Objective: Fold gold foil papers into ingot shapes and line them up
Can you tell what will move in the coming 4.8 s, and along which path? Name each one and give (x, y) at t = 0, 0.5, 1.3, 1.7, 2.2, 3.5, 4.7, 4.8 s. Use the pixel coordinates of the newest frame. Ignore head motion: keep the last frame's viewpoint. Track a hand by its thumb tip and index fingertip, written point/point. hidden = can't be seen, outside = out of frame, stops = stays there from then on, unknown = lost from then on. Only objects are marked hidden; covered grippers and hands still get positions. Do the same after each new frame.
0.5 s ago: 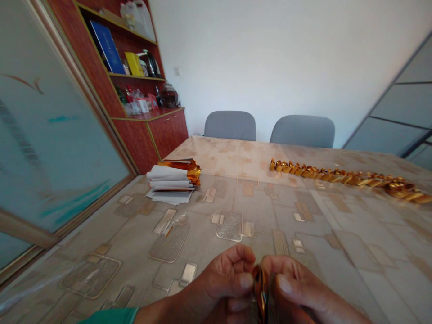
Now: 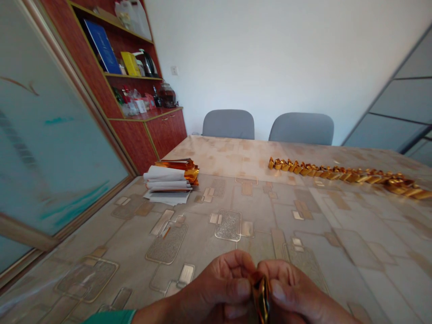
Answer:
gold foil paper ingot: (261, 296) (255, 283) (253, 282) (255, 257) (255, 271) (254, 280) (254, 283) (256, 279)
left hand: (251, 284)/(253, 279) (248, 268)/(251, 262) (257, 276)/(243, 265) (243, 248)/(248, 245) (243, 271)/(248, 241) unknown
right hand: (276, 281)/(268, 300) (267, 262)/(280, 303) (260, 260)/(280, 306) (268, 251)/(282, 286) (268, 299)/(250, 287) (269, 279)/(252, 277) (266, 268)/(248, 276) (265, 264)/(247, 273)

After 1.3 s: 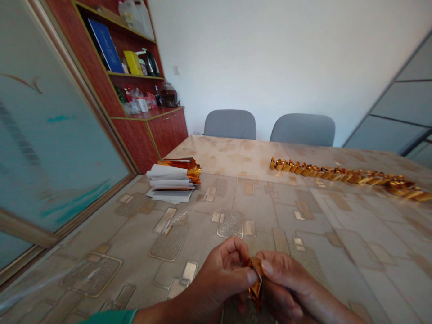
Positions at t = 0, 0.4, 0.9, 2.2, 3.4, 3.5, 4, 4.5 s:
gold foil paper ingot: (256, 279) (258, 255) (258, 269) (258, 277) (258, 280) (259, 276) (260, 277) (258, 280)
left hand: (260, 273)/(246, 263) (246, 246)/(251, 244) (247, 267)/(251, 240) unknown
right hand: (263, 258)/(283, 303) (271, 249)/(284, 284) (271, 295)/(253, 284) (272, 276)/(255, 274) (269, 265)/(251, 274) (268, 262)/(250, 271) (272, 271)/(255, 278) (271, 272)/(255, 281)

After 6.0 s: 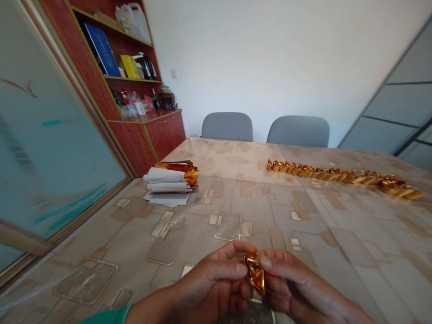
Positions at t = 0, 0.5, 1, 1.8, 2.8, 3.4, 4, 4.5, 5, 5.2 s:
gold foil paper ingot: (255, 273) (250, 277) (255, 269) (249, 281) (248, 276) (259, 269) (256, 276) (258, 278) stops
left hand: (251, 274)/(251, 255) (253, 271)/(251, 254) (258, 291)/(257, 264) (254, 274)/(246, 263) (247, 257)/(248, 258) (248, 266)/(248, 261) (248, 267)/(252, 259) (250, 274)/(251, 267) (251, 272)/(252, 264) (250, 275)/(251, 268)
right hand: (261, 259)/(275, 288) (256, 260)/(268, 289) (266, 264)/(274, 295) (260, 268)/(266, 297) (260, 258)/(276, 297) (265, 255)/(276, 295) (265, 269)/(253, 280) (249, 268)/(255, 279) (255, 270)/(258, 280) (248, 275)/(254, 279)

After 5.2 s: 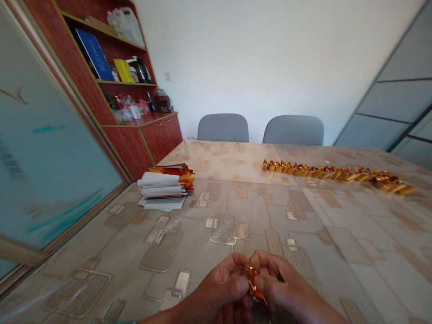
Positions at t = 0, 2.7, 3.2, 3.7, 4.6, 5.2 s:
gold foil sheet with white back: hidden hidden hidden hidden (269, 251) (289, 278)
right hand: (244, 279)/(250, 282) (368, 177)/(381, 183) (330, 187)/(337, 197) (279, 236)/(289, 250) (275, 245)/(272, 245) (310, 298)/(294, 273)

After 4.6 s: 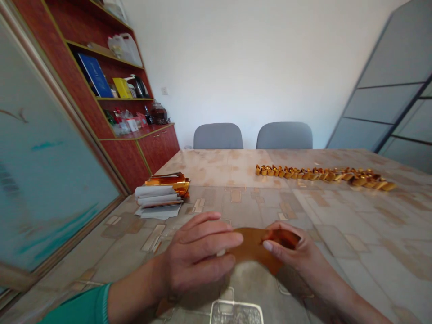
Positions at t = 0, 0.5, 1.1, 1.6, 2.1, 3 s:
gold foil sheet with white back: (255, 248) (274, 272) (255, 280) (254, 279) (253, 271) (252, 269)
left hand: (227, 256)/(237, 263) (261, 292)/(265, 251) (239, 299)/(245, 298) (228, 279)/(228, 287) (230, 270)/(237, 256) (230, 265)/(230, 264)
right hand: (262, 243)/(261, 244) (288, 285)/(277, 266) (277, 300)/(271, 304) (274, 292)/(282, 308) (265, 263)/(274, 269) (269, 252)/(275, 265)

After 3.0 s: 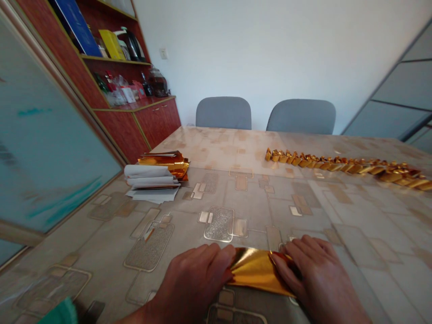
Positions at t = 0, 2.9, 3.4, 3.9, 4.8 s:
gold foil sheet with white back: (257, 269) (256, 278) (258, 281) (254, 282) (252, 274)
left hand: (232, 263)/(231, 260) outside/(257, 305) outside/(231, 303) (228, 294)/(226, 300) (237, 280)/(233, 272)

